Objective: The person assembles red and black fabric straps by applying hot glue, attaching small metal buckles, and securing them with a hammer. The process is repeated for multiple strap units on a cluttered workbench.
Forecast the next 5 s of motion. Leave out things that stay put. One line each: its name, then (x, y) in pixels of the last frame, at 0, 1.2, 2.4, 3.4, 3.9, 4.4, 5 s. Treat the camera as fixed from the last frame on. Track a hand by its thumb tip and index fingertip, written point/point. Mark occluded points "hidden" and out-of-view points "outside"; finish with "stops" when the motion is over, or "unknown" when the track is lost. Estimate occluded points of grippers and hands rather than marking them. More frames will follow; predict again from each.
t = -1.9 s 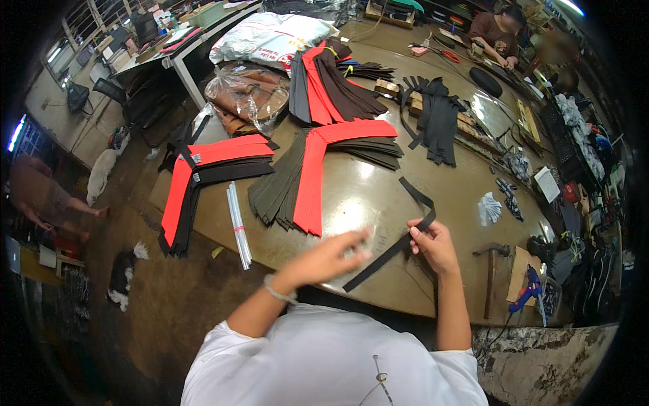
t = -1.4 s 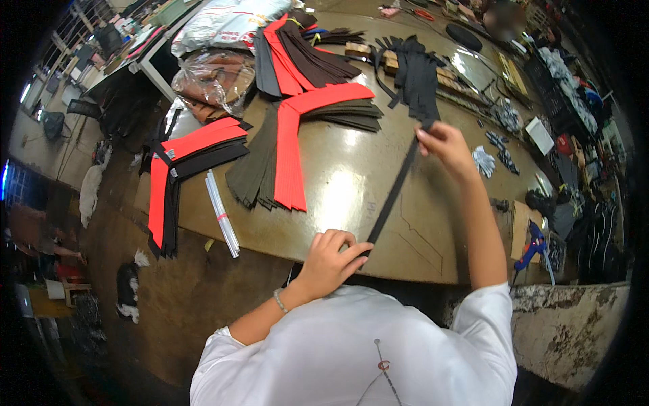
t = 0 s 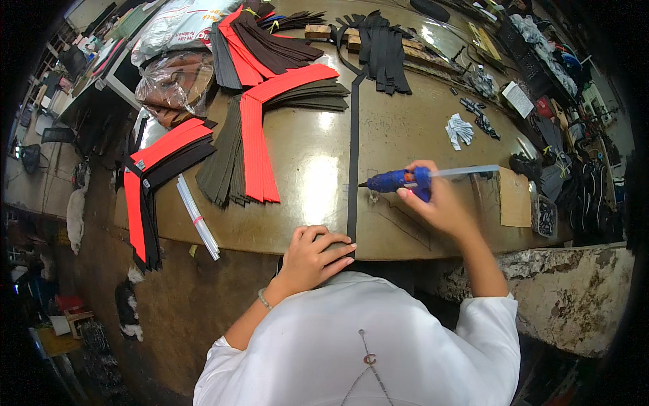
red V-shaped fabric strap: (250, 99) (250, 99) (354, 175) stops
blue hot glue gun: (406, 181) (519, 189) (521, 197) (521, 197) (523, 192) (397, 160) (394, 191)
left hand: (349, 259)/(351, 247) (352, 262)/(355, 249) (348, 259)/(350, 247) (339, 195)/(350, 179) (337, 190)/(339, 182) stops
right hand: (403, 193)/(410, 169) (503, 197)/(498, 212) (356, 179)/(361, 168) (374, 195)/(379, 185) (512, 184)/(519, 187) (390, 171)/(401, 159) (385, 202)/(395, 184)

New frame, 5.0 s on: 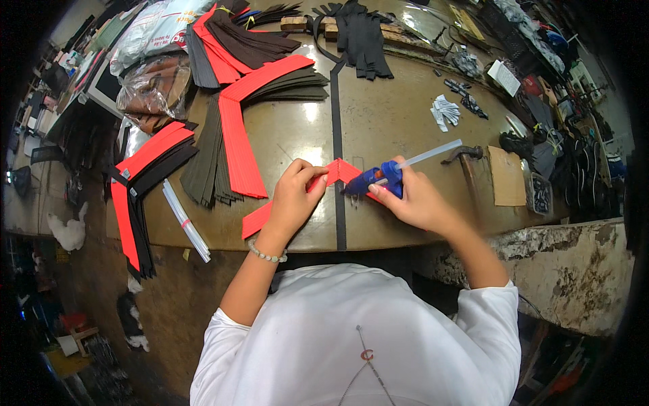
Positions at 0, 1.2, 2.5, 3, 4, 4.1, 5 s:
black webbing strap: (337, 145) (337, 145) (338, 158) (339, 160) (338, 154) stops
red V-shaped fabric strap: (338, 170) (335, 171) (340, 185) stops
blue hot glue gun: (379, 178) (514, 185) stops
small black label: hidden (467, 110) (349, 197) (344, 186) stops
left hand: (324, 179)/(324, 172) (321, 182)/(322, 177) (325, 204)/(327, 196) (331, 262)/(347, 227) (336, 195)/(327, 190) (337, 195)/(326, 187) (338, 196)/(339, 172)
right hand: (372, 189)/(382, 171) (465, 109)/(471, 111) (355, 197)/(348, 178) (346, 188)/(347, 166) (346, 183)/(348, 174) (343, 177)/(342, 170) (368, 203)/(351, 190)

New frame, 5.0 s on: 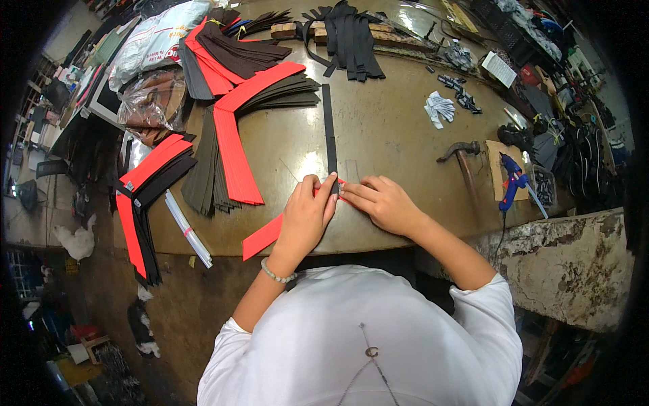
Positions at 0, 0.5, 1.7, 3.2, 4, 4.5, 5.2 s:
black webbing strap: (332, 152) (330, 147) (355, 135) (335, 188) (338, 206) (341, 218) (344, 197)
red V-shaped fabric strap: (335, 189) (335, 189) (354, 174) (339, 198) (340, 201) (338, 203) (341, 170)
blue hot glue gun: (514, 180) (514, 180) (514, 180) (514, 180) (514, 180) (514, 180) (397, 166)
claw hammer: (464, 167) (462, 161) (449, 158) stops
left hand: (334, 199)/(333, 176) (328, 200)/(326, 178) (331, 197)/(331, 196) (331, 198)/(336, 190) (330, 210)/(336, 199) (327, 213)/(334, 201) (328, 194)/(332, 180)
right hand: (364, 205)/(347, 193) (444, 177)/(456, 167) (402, 175)/(401, 166) (356, 221)/(342, 210) (369, 227)/(365, 209) (369, 253)/(364, 243) (398, 174)/(406, 151)

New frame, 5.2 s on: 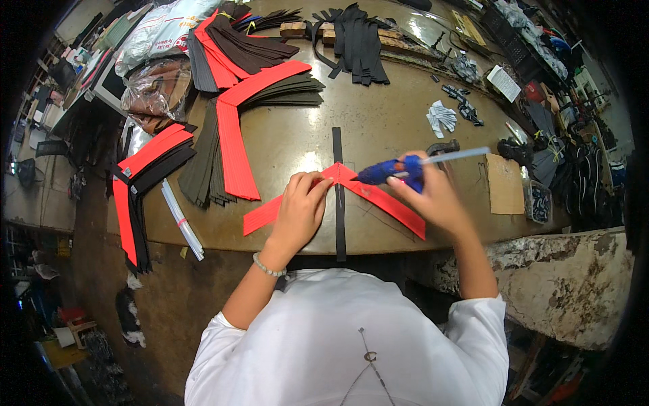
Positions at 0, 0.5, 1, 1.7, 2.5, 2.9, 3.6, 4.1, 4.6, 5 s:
blue hot glue gun: (396, 172) (377, 155) (402, 184) (519, 201) stops
white and black printed label: hidden hidden hidden hidden (435, 122) (386, 145) (333, 192) (331, 184) (336, 199) (334, 200)
left hand: (325, 195)/(330, 181) (330, 199)/(330, 181) (321, 195)/(329, 180) (324, 196)/(330, 182) (325, 194)/(328, 183) (338, 185)/(342, 171) (303, 185)/(305, 176) (327, 201)/(332, 184) (329, 199)/(328, 203) (328, 202)/(327, 198)
right hand: (396, 180)/(405, 158) (373, 167)/(386, 147) (411, 187)/(417, 175) (434, 131)/(441, 129) (434, 124)/(438, 124) (407, 151)/(399, 151) (348, 201)/(346, 199) (350, 191)/(343, 189) (340, 206)/(334, 196) (341, 203)/(337, 201)

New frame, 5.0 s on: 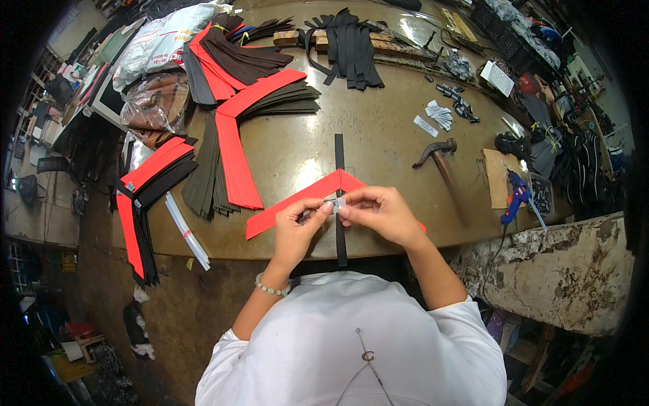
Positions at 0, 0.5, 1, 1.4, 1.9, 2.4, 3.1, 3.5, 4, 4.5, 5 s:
black webbing strap: (340, 223) (340, 223) (340, 223) (340, 223) (340, 223) (353, 187) (346, 174) (337, 138) (337, 138) (360, 141) (118, 183)
red V-shaped fabric strap: (340, 179) (340, 179) (340, 179) (340, 179) (341, 179) (340, 181) (345, 183) (340, 181) (339, 181) (361, 179) (121, 180)
claw hammer: (443, 167) (443, 167) (443, 167) (443, 167) (443, 167) (443, 167) (443, 167) (443, 168) (383, 173) (448, 177) (452, 178)
white and black printed label: (336, 205) (340, 208) (342, 199) (338, 182) (339, 179) (337, 182) (335, 182) (334, 182) (331, 183) (357, 178) hidden
left hand: (330, 207)/(328, 203) (333, 209)/(333, 203) (335, 201)/(330, 200) (333, 183)/(324, 184) (332, 185)/(328, 181) (332, 185)/(328, 181) (343, 188)/(339, 173) (332, 183)/(330, 165) (316, 197)/(311, 187) (332, 174)/(332, 170) (109, 200)/(106, 201)
right hand: (342, 208)/(338, 206) (346, 209)/(341, 206) (345, 198)/(346, 201) (342, 182)/(348, 182) (357, 217)/(369, 211) (345, 171)/(344, 164) (340, 146)/(340, 142) (443, 177)/(458, 173) (374, 192)/(380, 189) (446, 183)/(456, 185) (449, 190)/(462, 191)

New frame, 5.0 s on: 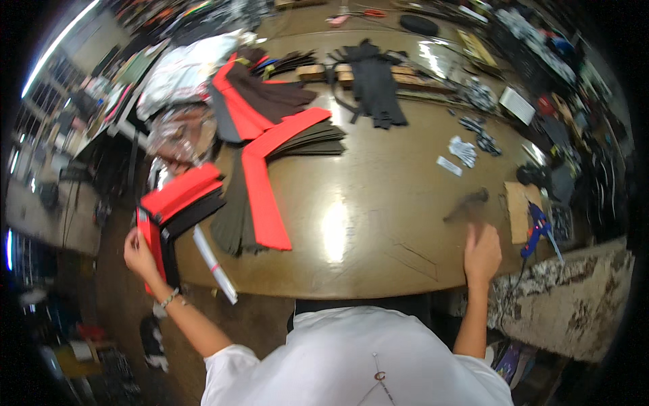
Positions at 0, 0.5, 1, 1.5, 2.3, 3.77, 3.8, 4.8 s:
blue hot glue gun: (537, 226) (537, 226) (537, 226) (537, 226) (537, 226) (397, 222) (395, 220) (532, 204)
black webbing strap: (334, 89) (337, 89) (362, 138) (370, 215) (337, 208) (352, 205) stops
left hand: (136, 226)/(133, 226) (355, 111)/(345, 108) (338, 165)/(340, 171) (343, 275)/(341, 273) (353, 289)/(353, 277) (355, 299)/(358, 290) stops
right hand: (471, 226)/(483, 227) (468, 226)/(480, 229) (407, 224)/(401, 214) (345, 262)/(339, 263) (338, 194)/(334, 178) (401, 232)/(410, 215) (397, 231)/(407, 213) (526, 192)/(530, 202)

